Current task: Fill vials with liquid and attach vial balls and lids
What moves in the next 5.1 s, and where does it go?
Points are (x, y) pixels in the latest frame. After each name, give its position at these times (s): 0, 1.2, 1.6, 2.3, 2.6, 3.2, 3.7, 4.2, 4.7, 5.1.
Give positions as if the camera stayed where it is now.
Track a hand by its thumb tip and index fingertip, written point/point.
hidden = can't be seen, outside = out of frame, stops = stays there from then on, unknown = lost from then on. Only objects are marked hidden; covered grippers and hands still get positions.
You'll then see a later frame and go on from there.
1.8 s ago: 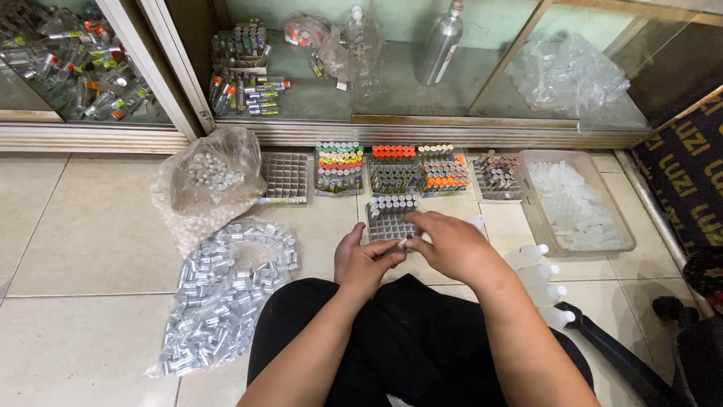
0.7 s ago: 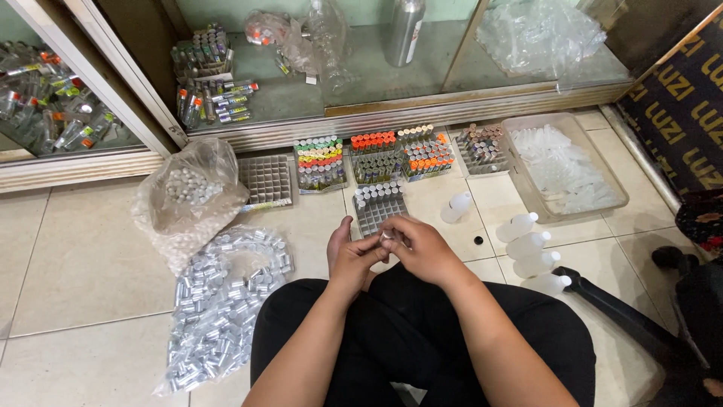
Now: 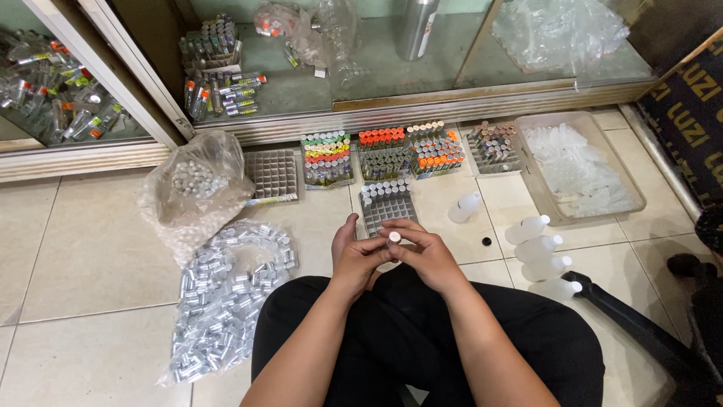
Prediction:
glass vial with silver cap: (393, 241) (392, 191) (388, 188) (407, 160) (395, 185) (452, 173) (414, 176) (446, 157) (404, 176) (418, 153)
left hand: (395, 249)/(394, 232) (396, 243)/(389, 237) (398, 243)/(392, 240) (342, 154)/(402, 148) (343, 166)/(399, 152) (326, 166)/(369, 148) (337, 173)/(389, 153) (321, 167)/(367, 151) (332, 172)/(387, 158) (308, 163)/(355, 145)
right hand: (386, 249)/(381, 232) (390, 204)/(390, 194) (387, 200)/(387, 191) (413, 176)/(427, 164) (401, 199)/(412, 188) (502, 195)/(455, 175) (413, 190)/(420, 175) (439, 178)/(463, 165) (401, 184)/(407, 174) (417, 164)/(425, 147)

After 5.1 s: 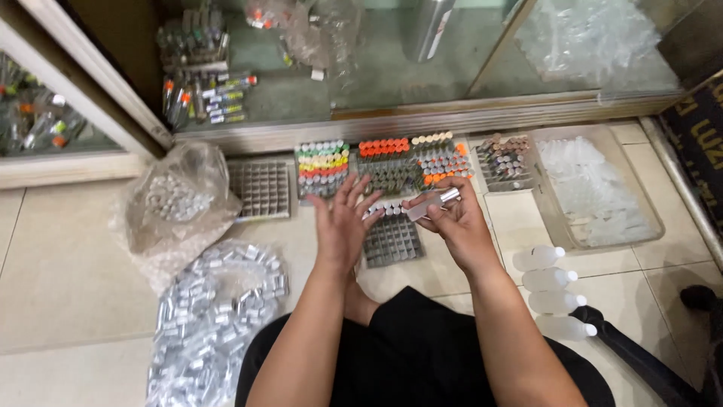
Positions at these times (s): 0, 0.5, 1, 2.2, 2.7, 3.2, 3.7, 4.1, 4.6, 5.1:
glass vial with silver cap: (433, 205) (427, 211) (387, 224) (379, 223) (374, 225) stops
left hand: (301, 196)/(356, 172) (289, 196)/(347, 171) (306, 209)/(366, 179) (288, 187)/(330, 175) (319, 187)/(355, 190) (401, 219)/(410, 229) (473, 257)/(473, 267) (482, 250)/(481, 258) (447, 236)/(447, 246) (453, 236)/(453, 247)
right hand: (428, 206)/(438, 184) (422, 215)/(426, 182) (382, 227)/(392, 213) (375, 229)/(372, 217) (380, 230)/(375, 216) (512, 268)/(510, 264) (605, 228)/(604, 228) (566, 170)/(559, 169) (536, 165)/(531, 156) (543, 164)/(531, 157)

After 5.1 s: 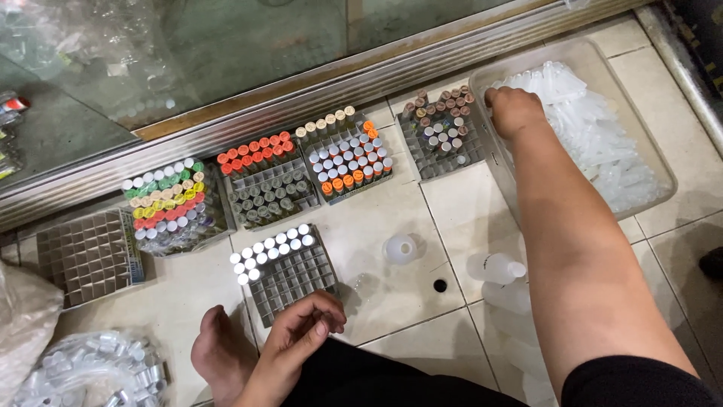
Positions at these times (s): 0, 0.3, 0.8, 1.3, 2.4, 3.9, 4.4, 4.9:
frosted glass vial: hidden (503, 99) (499, 128) (309, 346) (301, 312) (270, 348) (268, 355) (266, 363)
open white plastic bottle: (402, 249) (402, 249) (402, 249) hidden (407, 252) (347, 307) (332, 322) (329, 330)
left hand: (329, 322)/(343, 325) (332, 322)/(345, 324) (341, 324)/(343, 322) (329, 357)/(332, 319) (309, 314)/(320, 317) (298, 359)/(291, 349) (292, 363)/(286, 359) (287, 369)/(285, 363)
right hand: (507, 113)/(490, 104) (503, 105)/(504, 99) (512, 121)/(515, 106) (313, 366)/(315, 338) (381, 267)/(404, 238) (315, 339)/(333, 270) (325, 335)/(300, 306) (332, 335)/(294, 316)

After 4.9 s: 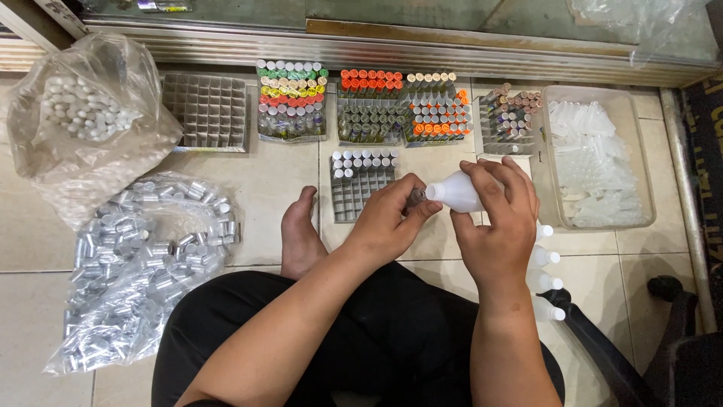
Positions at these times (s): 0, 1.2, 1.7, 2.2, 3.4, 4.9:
right hand: (460, 197)/(464, 165) (467, 192)/(465, 166) (471, 192)/(465, 167) (474, 192)/(465, 169) stops

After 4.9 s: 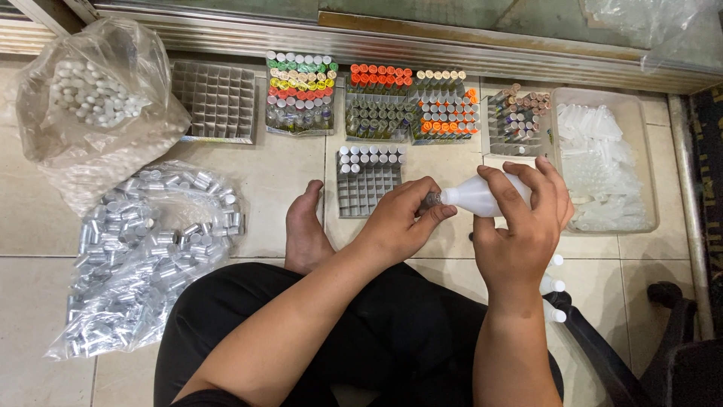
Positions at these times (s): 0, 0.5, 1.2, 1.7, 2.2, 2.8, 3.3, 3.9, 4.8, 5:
frosted glass vial: (430, 201) (430, 201) (426, 196) (417, 192) (414, 195) (413, 198) (366, 228) (247, 246) (38, 180) (50, 184)
open white plastic bottle: (481, 194) (481, 194) (466, 191) (477, 179) (466, 190) stops
left hand: (453, 202)/(437, 207) (453, 205)/(436, 209) (451, 202)/(436, 206) (429, 193)/(429, 198) (430, 193)/(432, 197) (430, 197)/(432, 199) (385, 231)/(386, 228) (270, 239)/(277, 235) (57, 170)/(64, 164) (68, 173)/(75, 166)
right hand: (488, 194)/(480, 171) (490, 194)/(480, 171) (446, 205)/(461, 165) (456, 187)/(479, 164) (449, 197)/(468, 178) (444, 254)/(448, 252) (406, 293)/(415, 274) (335, 282)/(330, 259) (108, 112)/(105, 103) (118, 111)/(118, 102)

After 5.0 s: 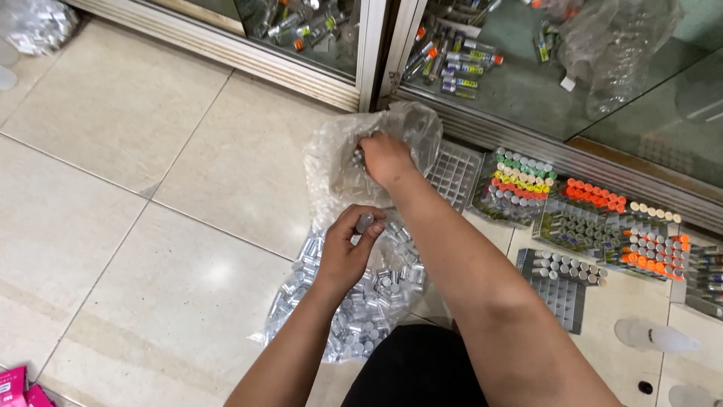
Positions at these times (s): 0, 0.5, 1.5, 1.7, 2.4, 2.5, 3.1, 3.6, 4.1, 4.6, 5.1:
frosted glass vial: (364, 224) (363, 234) (453, 285) (517, 329) (623, 385) (612, 377) (557, 358) (565, 373) (570, 372) (575, 372) (579, 371)
white roller ball insert: hidden hidden (507, 278) (566, 341) hidden hidden hidden hidden hidden hidden (589, 363)
left hand: (381, 221)/(385, 216) (383, 232)/(383, 227) (484, 286)/(481, 280) (549, 336)/(550, 328) (645, 402)/(637, 395) (626, 392)/(625, 381) (570, 366)/(580, 352) (575, 376)/(583, 354) (564, 368)/(581, 339) (557, 365)/(571, 325) (596, 369)/(594, 370)
right hand: (366, 160)/(366, 151) (373, 160)/(368, 148) (508, 287)/(499, 261) (575, 349)/(554, 321) (676, 403)/outside (639, 392)/(637, 396) (583, 379)/(580, 376) (570, 382)/(569, 375) (562, 366)/(562, 357) (563, 371)/(551, 345) (599, 372)/(585, 351)

